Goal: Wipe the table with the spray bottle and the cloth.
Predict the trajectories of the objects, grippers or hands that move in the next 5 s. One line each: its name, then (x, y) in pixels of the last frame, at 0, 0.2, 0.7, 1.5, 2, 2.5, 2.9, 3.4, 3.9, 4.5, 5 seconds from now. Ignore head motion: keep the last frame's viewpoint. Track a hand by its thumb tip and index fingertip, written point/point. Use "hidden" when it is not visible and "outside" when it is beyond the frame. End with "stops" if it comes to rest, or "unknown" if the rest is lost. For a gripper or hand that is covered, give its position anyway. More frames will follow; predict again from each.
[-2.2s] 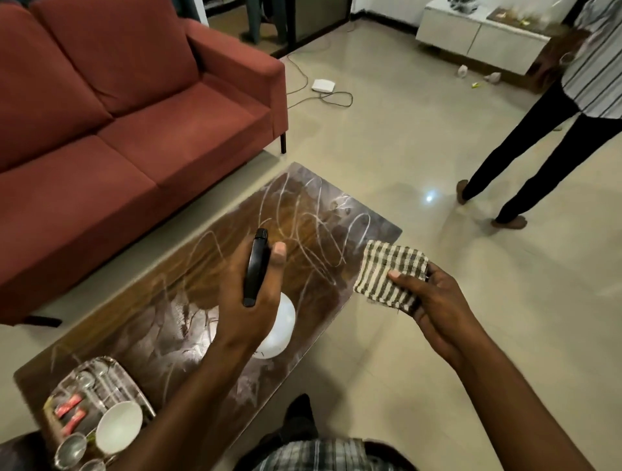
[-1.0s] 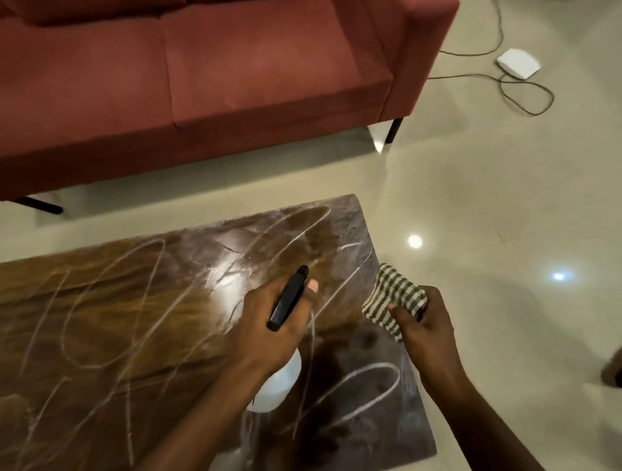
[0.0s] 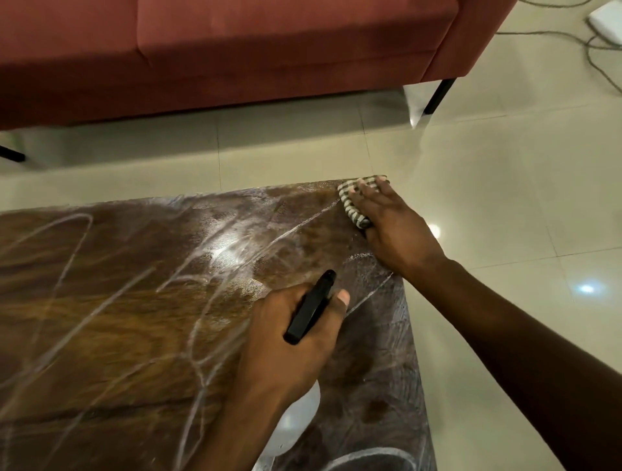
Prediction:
white spray bottle with black trigger: (293, 406) (282, 412) (255, 426) outside outside outside outside outside outside outside outside
checkered cloth: (361, 200) (348, 252) (359, 199) (370, 258) (375, 292) (377, 354) (378, 277) (384, 349) (390, 416) (403, 468) outside
left hand: (346, 295)/(322, 327) (333, 299)/(317, 324) (312, 311)/(291, 337) (376, 418)/(347, 455) (377, 425)/(352, 457) (372, 441)/(350, 463) outside outside outside outside outside
right hand: (370, 232)/(351, 195) (373, 270)/(339, 242) (376, 222)/(342, 186) (404, 282)/(356, 258) (409, 319)/(363, 289) (402, 386)/(360, 355) (403, 307)/(369, 267) (411, 390)/(370, 346) (423, 451)/(379, 400) outside/(392, 454) outside

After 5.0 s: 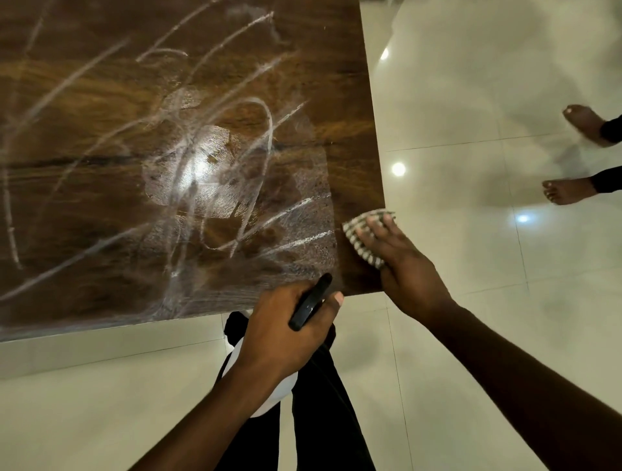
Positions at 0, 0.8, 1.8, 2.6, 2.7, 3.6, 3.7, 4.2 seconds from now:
white spray bottle with black trigger: (275, 384) (208, 378) (199, 301) (204, 214) (206, 203) (184, 121) (180, 105) (179, 72)
checkered cloth: (368, 236) (284, 275) (274, 203) (262, 188) (296, 98) (256, 52) (247, 132) (224, 12)
left hand: (338, 294)/(310, 323) (269, 284)/(249, 312) (258, 203)/(241, 230) (243, 130)/(232, 163) (245, 112)/(236, 156) (218, 33)/(206, 66) (214, 18)/(207, 51) outside/(209, 15)
right hand: (386, 265)/(363, 228) (288, 317)/(267, 282) (255, 251)/(238, 225) (272, 200)/(247, 177) (305, 126)/(284, 92) (255, 109)/(234, 75) (252, 155)/(221, 136) (231, 64)/(214, 42)

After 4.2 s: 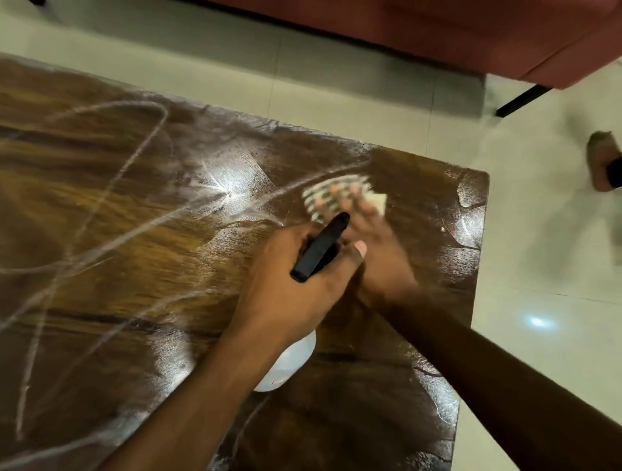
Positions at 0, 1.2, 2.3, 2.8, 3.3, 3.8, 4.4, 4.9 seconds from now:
white spray bottle with black trigger: (289, 354) outside outside outside outside outside outside outside
checkered cloth: (342, 199) (278, 301) (291, 433) outside outside outside outside (140, 378)
left hand: (362, 240)/(338, 263) (254, 359)/(220, 403) outside outside outside outside outside (62, 451)/outside
right hand: (331, 256)/(319, 223) (307, 317)/(268, 293) outside/(274, 427) outside outside outside outside (115, 451)/(97, 409)

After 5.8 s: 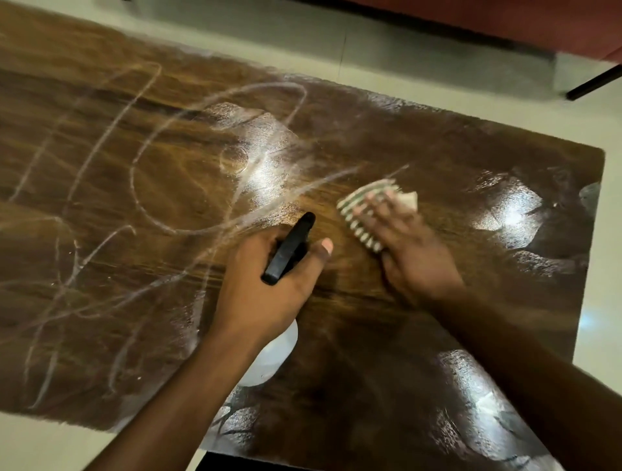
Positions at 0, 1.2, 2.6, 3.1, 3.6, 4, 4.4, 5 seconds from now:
white spray bottle with black trigger: (270, 347) (308, 253) (119, 431) outside outside outside outside outside
checkered cloth: (374, 212) (366, 111) (243, 245) (229, 290) (266, 329) (296, 433) (198, 451) (174, 387)
left hand: (329, 237)/(300, 265) (357, 146)/(329, 174) (198, 309)/(168, 351) (155, 407)/(138, 437) (139, 461)/outside outside outside outside
right hand: (394, 240)/(376, 195) (382, 137)/(366, 94) (250, 300)/(227, 268) (229, 324)/(214, 283) (238, 373)/(238, 325) outside/(287, 423) outside/(193, 445) (188, 423)/(176, 375)

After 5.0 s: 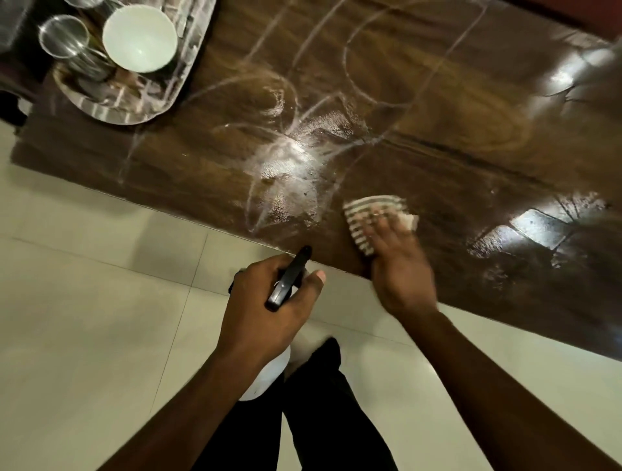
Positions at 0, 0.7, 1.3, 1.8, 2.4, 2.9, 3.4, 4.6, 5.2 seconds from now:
white spray bottle with black trigger: (264, 369) (239, 313) (204, 244) (222, 209) (288, 136) (327, 91) (375, 70) (338, 28) (294, 16)
checkered cloth: (377, 222) (403, 165) (400, 132) (294, 135) (323, 107) (354, 75) (492, 11) outside outside
left hand: (317, 267)/(303, 289) (292, 219)/(276, 246) (269, 164)/(241, 193) (287, 131)/(268, 156) (339, 62)/(323, 92) (373, 35)/(361, 51) (423, 5)/(397, 39) outside outside
right hand: (389, 252)/(380, 213) (389, 191)/(397, 148) (384, 162)/(390, 119) (322, 163)/(305, 125) (330, 146)/(315, 120) (348, 124)/(333, 94) (461, 41)/(471, 5) (358, 47)/(343, 16) (322, 34)/(298, 8)

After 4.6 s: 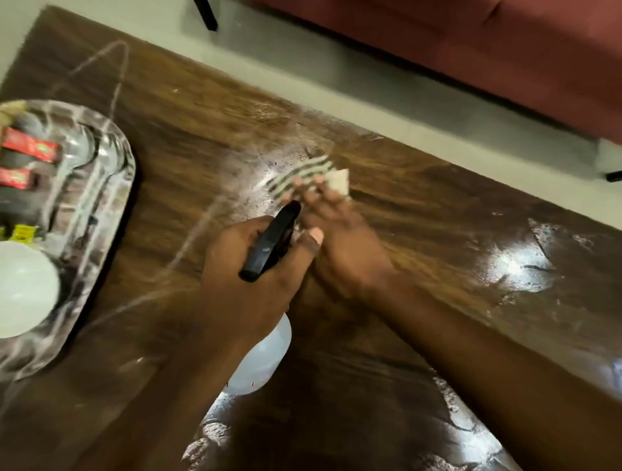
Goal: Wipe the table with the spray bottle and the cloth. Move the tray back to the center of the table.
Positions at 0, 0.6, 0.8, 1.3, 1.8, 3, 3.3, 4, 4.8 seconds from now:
white spray bottle with black trigger: (260, 350) (214, 340) (189, 340) (139, 388) (93, 456) outside outside outside outside
checkered cloth: (307, 183) (222, 195) (297, 135) (275, 102) (277, 244) (117, 374) (133, 334) outside (90, 457)
left hand: (311, 232)/(287, 272) (254, 212)/(237, 248) (226, 210)/(199, 258) (177, 259)/(135, 306) (142, 325)/(97, 377) outside outside outside outside
right hand: (312, 251)/(293, 214) (264, 242)/(235, 208) (310, 170)/(290, 123) (275, 139)/(255, 90) (305, 277)/(271, 239) (148, 400)/(108, 365) (131, 377)/(112, 329) outside/(85, 460) (33, 436)/(48, 388)

